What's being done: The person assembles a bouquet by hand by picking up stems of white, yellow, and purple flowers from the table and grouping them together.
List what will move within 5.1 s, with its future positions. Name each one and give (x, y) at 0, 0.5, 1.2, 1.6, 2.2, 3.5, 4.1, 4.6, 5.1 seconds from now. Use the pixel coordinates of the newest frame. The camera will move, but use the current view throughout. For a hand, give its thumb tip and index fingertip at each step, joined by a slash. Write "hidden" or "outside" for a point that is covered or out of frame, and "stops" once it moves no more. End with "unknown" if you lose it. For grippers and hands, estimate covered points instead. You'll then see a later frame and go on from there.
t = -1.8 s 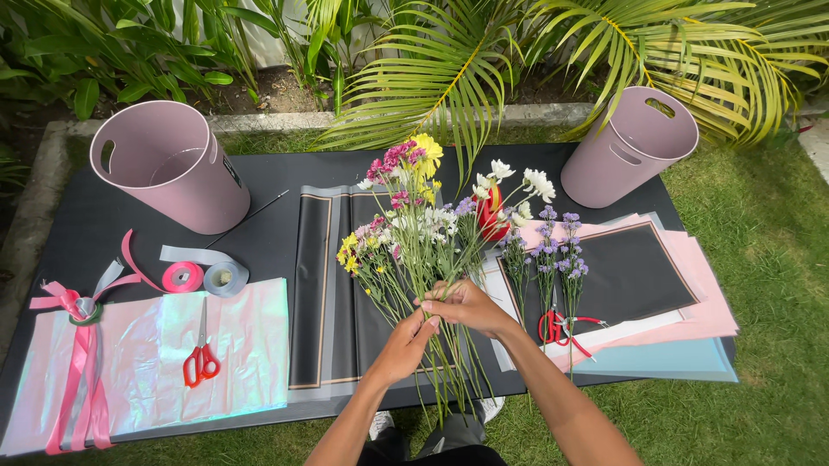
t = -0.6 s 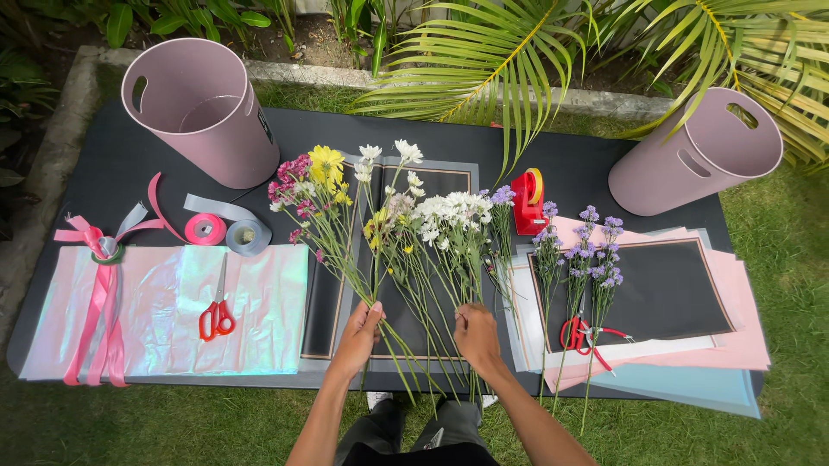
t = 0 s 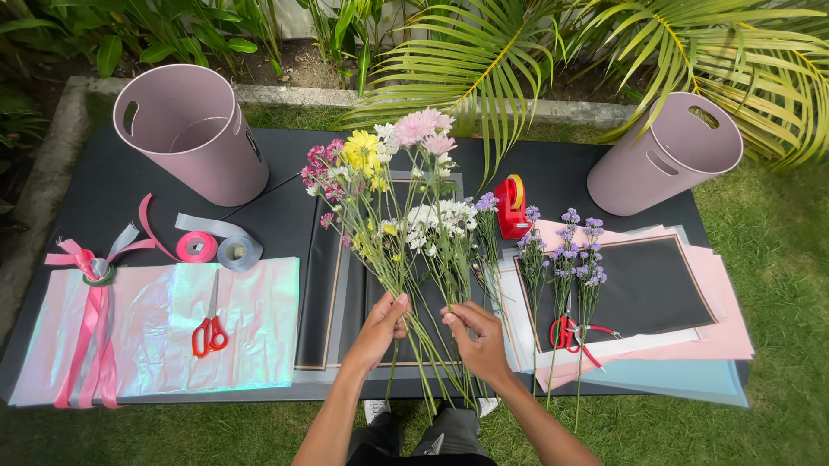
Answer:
mixed flower bouquet: (372, 233) (413, 229) (420, 230) (430, 223) (438, 228) (465, 226) (453, 208) (430, 202) (413, 208)
pale pink chrysanthemum stem: (427, 201) (350, 234) (352, 228) (349, 230) (357, 237) (383, 208) (367, 200) (363, 196) (360, 197)
left hand: (407, 298)/(407, 313) (428, 309)/(418, 322) (434, 306)/(416, 325) (430, 303)/(433, 324) (445, 318)/(460, 305) (438, 300)/(437, 314) (432, 295)/(432, 308) (421, 292)/(423, 303) (405, 295)/(407, 308)
right hand: (449, 316)/(440, 311) (443, 325)/(428, 313) (447, 331)/(439, 311) (439, 302)/(430, 290) (433, 309)/(431, 294) (441, 294)/(432, 299) (436, 293)/(431, 301) (433, 308)/(428, 300) (420, 317)/(415, 311)

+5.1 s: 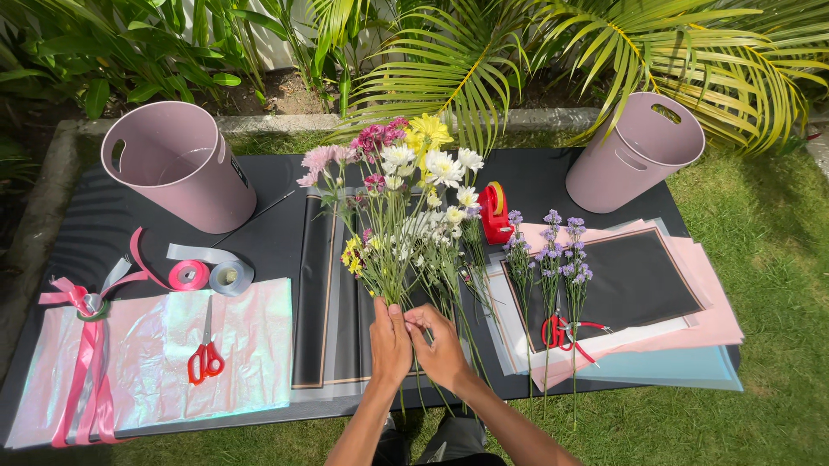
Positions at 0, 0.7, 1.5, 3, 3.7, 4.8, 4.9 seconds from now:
mixed flower bouquet: (395, 220) (362, 235) (322, 251) (373, 222) (378, 223) (394, 241) (394, 237)
pale pink chrysanthemum stem: (345, 214) (310, 233) (281, 257) hidden hidden hidden hidden
yellow flower stem: (369, 285) (377, 290) (383, 294) (336, 213) (333, 214) (352, 223) (346, 223)
left hand: (394, 305)/(398, 317) (362, 320)/(367, 334) (330, 330)/(344, 341) (382, 303)/(385, 321) (387, 307)/(384, 320) (389, 310)/(393, 322) (391, 309)/(392, 325)
right hand: (410, 325)/(405, 320) (375, 335)/(370, 333) (409, 347)/(418, 341) (396, 321)/(390, 315) (398, 329)/(389, 326) (401, 338)/(399, 338) (401, 337)/(400, 339)

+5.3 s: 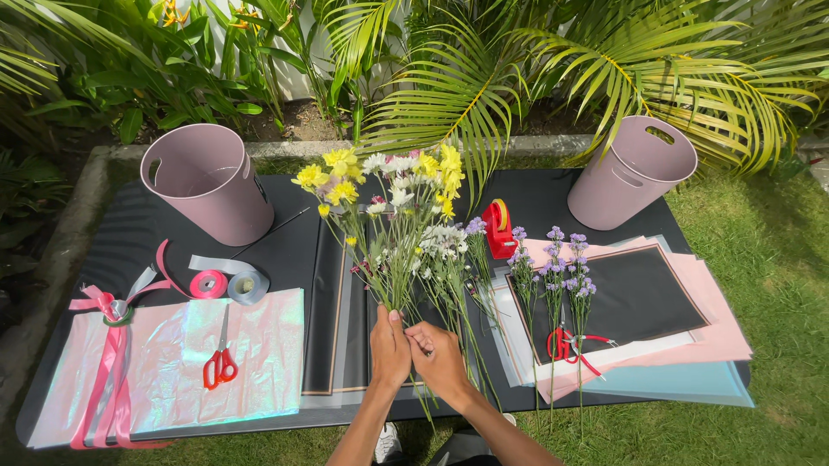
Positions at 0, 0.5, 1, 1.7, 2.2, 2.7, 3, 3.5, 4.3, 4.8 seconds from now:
mixed flower bouquet: (389, 236) (380, 241) (368, 251) (334, 268) (328, 248) (325, 219) (332, 221) (383, 229) (390, 232) (397, 229)
yellow flower stem: (352, 233) (341, 239) (337, 250) (302, 272) (294, 256) (285, 236) (297, 236) (347, 229) (345, 234) hidden
magenta flower stem: hidden hidden hidden (409, 306) (415, 289) (418, 275) (433, 228) (372, 221) (363, 224) (371, 217)
left hand: (392, 313)/(400, 324) (384, 317)/(393, 335) (371, 326)/(376, 342) (346, 335)/(354, 350) (346, 317)/(358, 328) (349, 297)/(364, 306) (354, 296)/(370, 309) (392, 302)/(405, 315) (401, 306)/(400, 324) (402, 301)/(402, 319)
right hand: (407, 339)/(403, 339) (402, 344)/(398, 343) (392, 345)/(390, 341) (440, 368)/(440, 370) (440, 345)/(436, 342) (456, 328)/(450, 326) (453, 314)/(452, 312) (417, 325)/(416, 321) (416, 335)/(412, 335) (415, 327)/(412, 327)

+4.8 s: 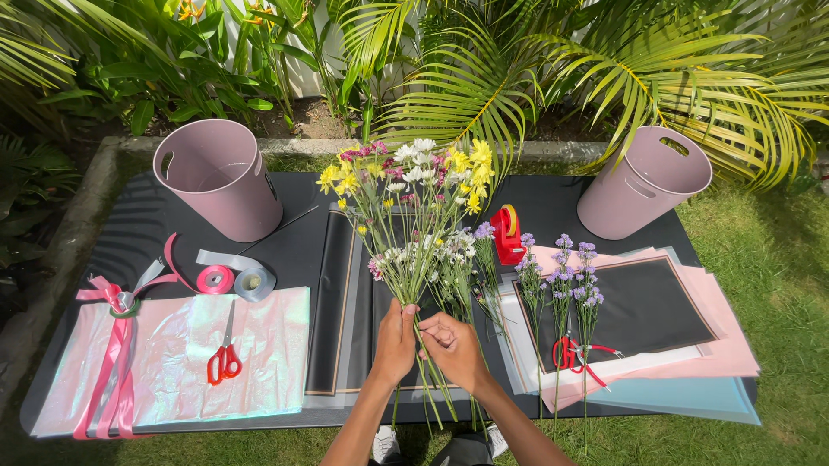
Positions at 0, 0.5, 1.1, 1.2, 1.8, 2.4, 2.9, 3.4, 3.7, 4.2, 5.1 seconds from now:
mixed flower bouquet: (407, 233) (409, 233) (407, 234) (410, 235) (420, 245) (390, 272) (387, 259) (385, 244) (396, 253) (350, 278) (384, 235)
magenta flower stem: (382, 220) (381, 220) (388, 214) (388, 216) (380, 231) (359, 268) hidden hidden hidden hidden hidden
small white flower stem: hidden hidden hidden hidden hidden hidden hidden hidden hidden (413, 311) (358, 242)
left hand: (410, 306)/(408, 324) (409, 304)/(406, 323) (407, 306)/(409, 324) (411, 309)/(407, 327) (419, 316)/(427, 320) (391, 336)/(400, 346) (390, 327)/(401, 333) (391, 320)/(404, 323) (394, 323)/(403, 329) (365, 348)/(371, 359) (395, 305)/(409, 307)
right hand: (422, 333)/(419, 332) (422, 333)/(416, 328) (423, 329)/(418, 324) (422, 333)/(416, 328) (425, 343)/(429, 351) (410, 369)/(404, 368) (413, 363)/(409, 360) (416, 359)/(410, 357) (414, 366)/(406, 362) (431, 365)/(436, 365) (415, 334)/(414, 331)

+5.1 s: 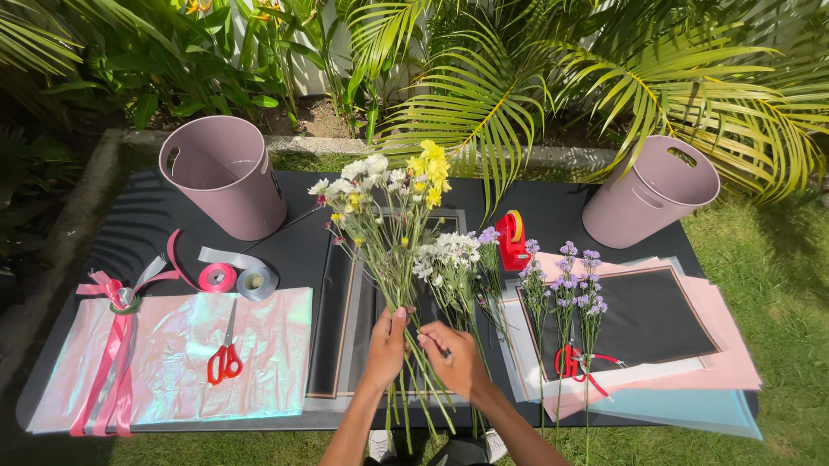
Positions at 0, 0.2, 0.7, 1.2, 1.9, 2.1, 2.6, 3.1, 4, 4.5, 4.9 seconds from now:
mixed flower bouquet: (391, 239) (400, 236) (411, 238) (410, 240) (422, 264) (422, 267) (381, 269) (345, 270) (397, 227) (410, 225) (412, 231)
small white flower stem: (365, 246) (372, 236) (384, 240) (381, 246) hidden hidden hidden hidden hidden hidden hidden
pink-purple flower stem: (415, 312) (415, 312) (415, 312) (415, 312) (415, 312) (415, 312) (415, 312) (405, 286) (381, 220) (396, 213) (389, 224)
left hand: (401, 311)/(415, 312) (410, 307)/(424, 304) (411, 307)/(427, 312) (414, 309)/(422, 325) (414, 323)/(420, 341) (414, 323)/(418, 341) (380, 325)/(391, 340) (351, 329)/(364, 342) (406, 297)/(426, 298) (416, 297)/(429, 305) (422, 305)/(434, 315)
right hand: (421, 340)/(419, 337) (421, 339)/(421, 340) (423, 348)/(424, 352) (426, 348)/(425, 362) (424, 363)/(423, 372) (423, 365)/(421, 372) (428, 364)/(430, 360) (423, 364)/(425, 364) (430, 326)/(424, 318) (430, 331)/(423, 322) (429, 321)/(422, 315)

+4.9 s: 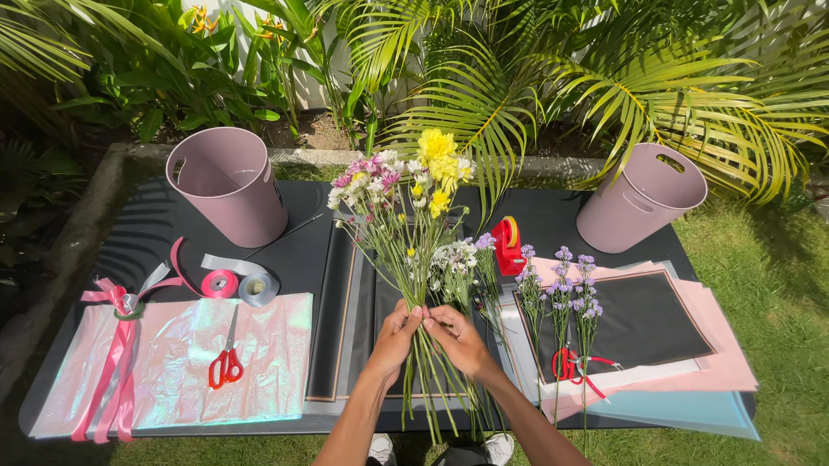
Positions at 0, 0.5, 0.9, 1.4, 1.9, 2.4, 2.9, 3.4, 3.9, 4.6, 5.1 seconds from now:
mixed flower bouquet: (409, 236) (424, 252) (426, 261) (419, 268) (387, 277) (377, 261) (390, 257) (405, 248) (427, 250) (432, 247) (436, 253)
pink-purple flower stem: (386, 227) (404, 241) (413, 248) hidden hidden hidden hidden hidden hidden hidden hidden
large white chrysanthemum stem: (457, 287) (457, 287) (457, 287) (457, 287) (455, 294) (458, 259) (451, 221) (389, 229) (400, 230) (414, 234) (405, 245)
left hand: (420, 307)/(431, 317) (433, 328)/(448, 326) (437, 332)/(427, 356) (422, 329)/(429, 341) (401, 333)/(411, 347) (398, 323)/(408, 333) (409, 318)/(419, 324) (421, 318)/(434, 319) (433, 319)/(449, 318) (434, 317)/(447, 318) (443, 321)/(455, 326)
right hand: (427, 323)/(420, 317) (432, 345)/(427, 331) (433, 349)/(437, 332) (447, 349)/(445, 350) (461, 367)/(464, 366) (467, 336)/(461, 341) (466, 330)/(459, 330) (439, 335)/(440, 338) (441, 343)/(439, 344) (443, 352)/(442, 357) (443, 323)/(435, 319)

